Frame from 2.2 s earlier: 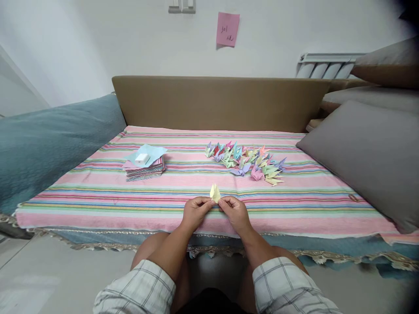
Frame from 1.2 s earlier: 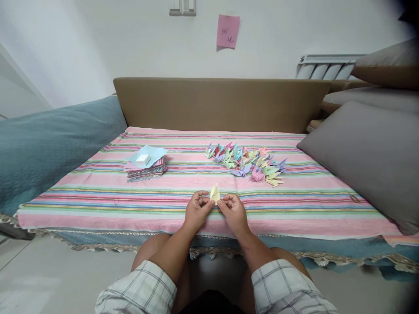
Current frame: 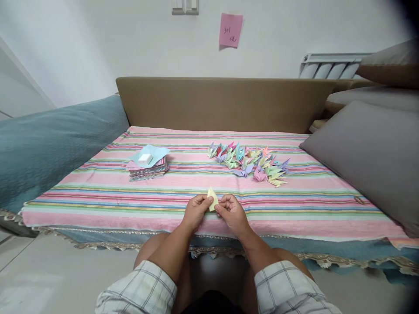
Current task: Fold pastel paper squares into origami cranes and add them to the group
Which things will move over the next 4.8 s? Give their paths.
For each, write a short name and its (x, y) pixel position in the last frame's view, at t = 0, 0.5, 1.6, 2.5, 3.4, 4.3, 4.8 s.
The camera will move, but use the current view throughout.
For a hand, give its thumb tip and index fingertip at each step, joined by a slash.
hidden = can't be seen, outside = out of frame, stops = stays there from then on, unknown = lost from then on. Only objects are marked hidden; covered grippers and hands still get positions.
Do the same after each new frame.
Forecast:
left hand: (213, 199)/(212, 202) (217, 203)/(214, 206) stops

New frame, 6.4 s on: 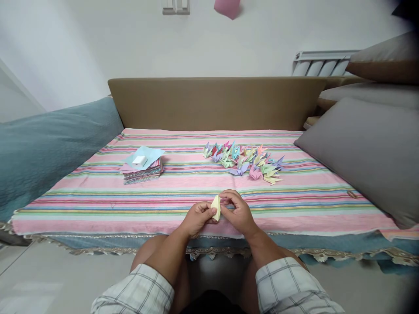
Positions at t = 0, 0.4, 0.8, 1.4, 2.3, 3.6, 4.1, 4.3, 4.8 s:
pale yellow origami crane: (216, 208) (217, 210) (216, 208) (214, 207) (213, 206) (215, 201) (215, 198) (216, 199) (213, 203)
left hand: (217, 210)/(215, 213) (219, 212)/(218, 214) (220, 211)/(219, 212) (217, 208)/(218, 210) (216, 207)/(216, 208) (215, 206)/(213, 201) (214, 204)/(207, 203) (215, 205)/(211, 202) (212, 203)/(211, 206)
right hand: (222, 205)/(219, 198) (222, 207)/(221, 204) (222, 206)/(220, 206) (220, 206)/(217, 207) (218, 206)/(219, 205) (217, 203)/(217, 204) (215, 206)/(216, 205) (216, 205)/(217, 204) (218, 206)/(215, 208)

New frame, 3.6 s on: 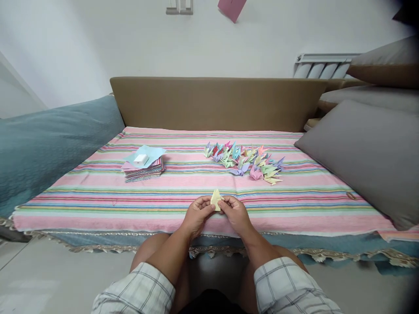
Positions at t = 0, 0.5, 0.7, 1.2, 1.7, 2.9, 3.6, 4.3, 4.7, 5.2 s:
left hand: (216, 205)/(214, 200) (215, 203)/(208, 202) (216, 204)/(212, 201) (213, 202)/(212, 204) (215, 202)/(213, 212) (214, 202)/(214, 203) (215, 200)/(213, 206) (214, 200)/(216, 207) (214, 201)/(217, 207) (209, 198)/(212, 211)

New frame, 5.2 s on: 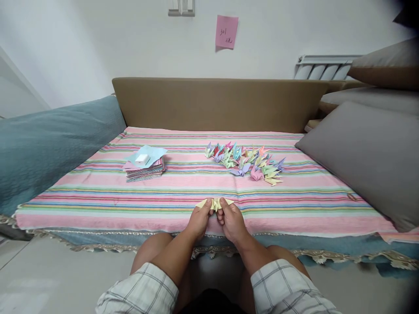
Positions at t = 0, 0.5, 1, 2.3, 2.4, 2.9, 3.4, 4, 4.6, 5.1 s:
pale yellow origami crane: (215, 204) (215, 203) (217, 203) (219, 191) (221, 192) (225, 179) (219, 147) (207, 152) (201, 152) (203, 158)
left hand: (210, 198)/(213, 211) (209, 195)/(212, 205) (208, 196)/(209, 207) (210, 198)/(211, 201) (211, 199)/(213, 203) (205, 196)/(212, 201) (204, 195)/(211, 201) stops
right hand: (220, 198)/(220, 209) (222, 197)/(221, 206) (229, 194)/(223, 203) (223, 199)/(226, 194) (223, 198)/(225, 194) (231, 182)/(231, 183) (224, 147)/(224, 150) (213, 154)/(213, 156) (206, 152)/(205, 155) (208, 159)/(208, 162)

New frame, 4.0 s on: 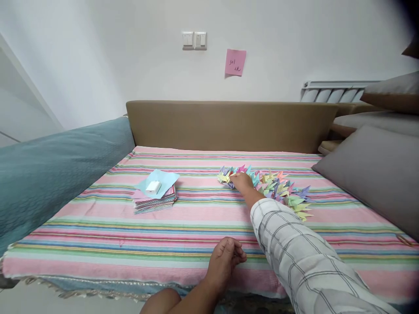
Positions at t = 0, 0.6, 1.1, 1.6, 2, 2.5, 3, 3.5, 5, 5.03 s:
pale yellow origami crane: (225, 177) (218, 177) (220, 184) (218, 187) (217, 190) (215, 191) (217, 188) (224, 186) stops
left hand: (232, 239)/(240, 248) (232, 239)/(240, 248) (232, 239)/(240, 248) (233, 240)/(240, 248) (233, 240)/(240, 247) (233, 240)/(240, 248) (234, 240)/(241, 248) (234, 240)/(241, 248) (170, 191)/(161, 187) (170, 191)/(162, 187)
right hand: (231, 179)/(231, 181) (224, 177)/(222, 180) (226, 184)/(225, 188) (223, 187)/(223, 190) (224, 190)/(224, 190) (219, 192)/(219, 188) (220, 188)/(219, 191) (228, 186)/(227, 190) (239, 213)/(237, 214) (239, 213)/(237, 214)

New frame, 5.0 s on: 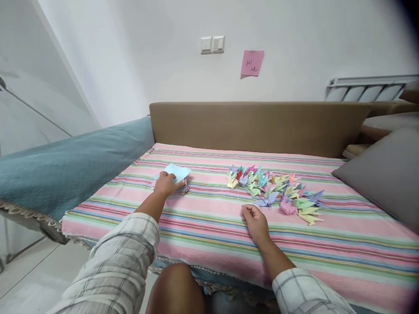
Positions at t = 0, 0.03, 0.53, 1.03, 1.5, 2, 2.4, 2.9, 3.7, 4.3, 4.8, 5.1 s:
light blue paper square: (176, 173) (176, 173) (177, 169) (181, 161) (186, 170) (212, 190) (237, 210) (251, 235) (247, 235) (245, 224) stops
left hand: (182, 182)/(175, 178) (182, 182)/(175, 178) (174, 179)/(176, 178) (169, 168)/(168, 167) (176, 174)/(176, 175) unknown
right hand: (243, 207)/(241, 209) (243, 207)/(241, 209) (243, 208)/(241, 208) (242, 208)/(241, 209) (242, 207)/(241, 208) (243, 208)/(241, 208) (245, 216)/(252, 200) (263, 243)/(254, 234) (264, 238)/(254, 230) (261, 232)/(258, 233) (259, 226)/(261, 235) (257, 226)/(262, 235)

